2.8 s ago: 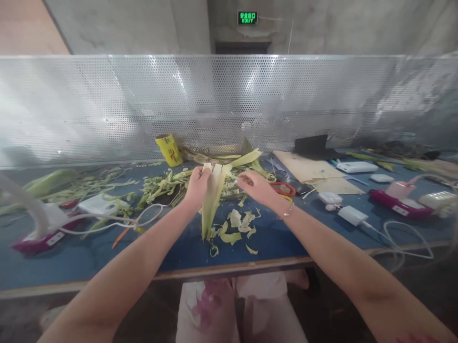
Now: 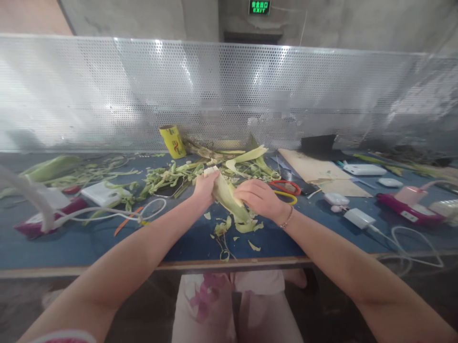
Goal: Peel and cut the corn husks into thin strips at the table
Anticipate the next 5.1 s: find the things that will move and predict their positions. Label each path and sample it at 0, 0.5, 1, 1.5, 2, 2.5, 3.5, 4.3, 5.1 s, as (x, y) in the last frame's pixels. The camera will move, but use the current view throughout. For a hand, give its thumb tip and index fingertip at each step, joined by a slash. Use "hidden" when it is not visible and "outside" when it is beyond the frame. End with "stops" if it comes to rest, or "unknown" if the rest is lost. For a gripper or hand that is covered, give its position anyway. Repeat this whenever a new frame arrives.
pale green corn husk bunch: (229, 196) (236, 203) (241, 201) (240, 201) (230, 190) (239, 197) (244, 192) (244, 177) (253, 173)
left hand: (220, 172)/(217, 173) (235, 179)/(235, 175) (237, 177)/(236, 176) (233, 176)/(230, 177) (223, 171)/(220, 172) (233, 178)/(234, 175) (234, 176)/(235, 178) (218, 170)/(219, 173) (246, 186)/(245, 189)
right hand: (241, 197)/(232, 199) (235, 185)/(234, 183) (238, 181)/(242, 185) (238, 183)/(237, 186) (243, 182)/(242, 184) (237, 184)/(239, 185) (239, 179)/(246, 185) (252, 169)/(250, 168) (248, 169)/(247, 167)

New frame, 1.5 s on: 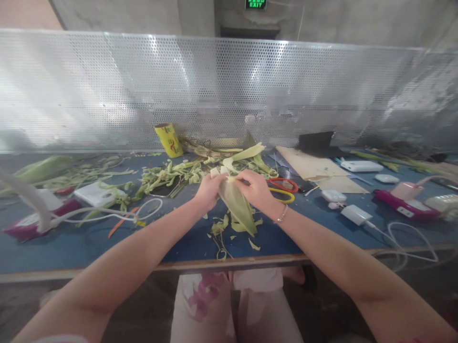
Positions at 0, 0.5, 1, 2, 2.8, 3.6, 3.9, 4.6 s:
pale green corn husk bunch: (237, 200) (227, 189) (236, 195) (241, 191) (241, 175) (250, 171) (248, 169) (233, 162)
left hand: (230, 175)/(227, 176) (219, 170)/(217, 171) (229, 176)/(231, 174) (231, 174)/(232, 177) (215, 169)/(216, 172) (243, 185)/(242, 187) (245, 192)/(241, 193) (233, 174)/(236, 180)
right hand: (235, 181)/(234, 185) (240, 180)/(238, 182) (234, 183)/(236, 183) (236, 177)/(243, 183) (249, 168)/(246, 166) (245, 167)/(244, 166) (245, 173)/(245, 168) (250, 164)/(251, 166)

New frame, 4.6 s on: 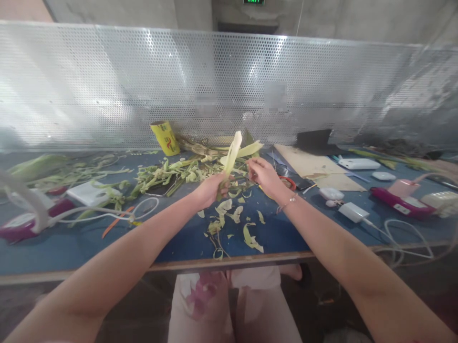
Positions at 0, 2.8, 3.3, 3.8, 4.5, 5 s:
pale green corn husk bunch: (230, 160) (205, 157) (206, 157) (207, 157) (211, 155) (212, 156)
scissors with yellow and red handles: (288, 183) (288, 166) (285, 166) (277, 174) (262, 185) (263, 179)
ball of brown twine: hidden (284, 184) (288, 190) (290, 211) stops
left hand: (230, 172)/(233, 179) (212, 167)/(208, 170) (212, 167)/(209, 171) (213, 168)/(210, 171) (212, 165)/(215, 168) (215, 170)/(216, 173)
right hand: (248, 162)/(248, 165) (320, 153)/(304, 156) (295, 149)/(298, 153) (275, 164)/(277, 166) (251, 183)/(253, 186) (263, 174)/(265, 172)

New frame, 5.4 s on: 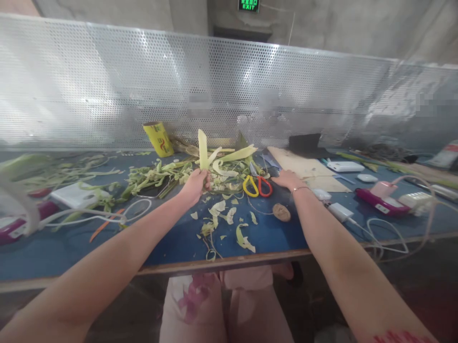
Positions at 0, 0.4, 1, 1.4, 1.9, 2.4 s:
right hand: (270, 179)/(280, 175) (271, 179)/(281, 177) (281, 176)/(277, 174) (284, 177)/(285, 173) (287, 174)/(286, 176) (283, 163)/(279, 165)

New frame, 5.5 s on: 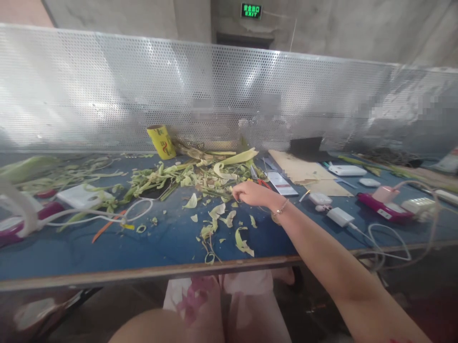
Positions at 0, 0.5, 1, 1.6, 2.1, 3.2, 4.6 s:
pale green corn husk bunch: hidden hidden (161, 172) (227, 165) (232, 167) (237, 164) (232, 156)
right hand: (244, 196)/(239, 202) (244, 196)/(239, 202) (246, 183)/(237, 185) (242, 184)/(234, 188) unknown

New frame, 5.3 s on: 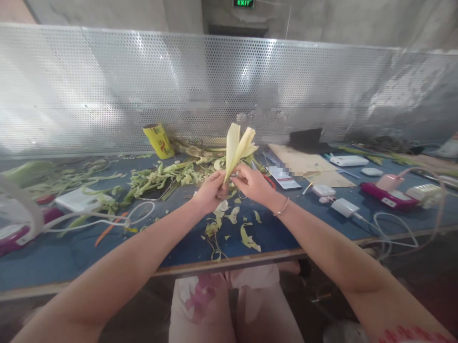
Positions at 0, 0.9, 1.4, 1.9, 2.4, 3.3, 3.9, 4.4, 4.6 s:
left hand: (230, 171)/(226, 178) (228, 180)/(227, 182) (229, 181)/(227, 184) (227, 174)/(224, 179) stops
right hand: (233, 179)/(232, 177) (231, 182)/(231, 183) (232, 183)/(232, 183) (232, 181)/(236, 186) (232, 182)/(237, 185) (231, 174)/(236, 180) (235, 174)/(237, 173) (231, 183)/(230, 183) (232, 181)/(231, 185)

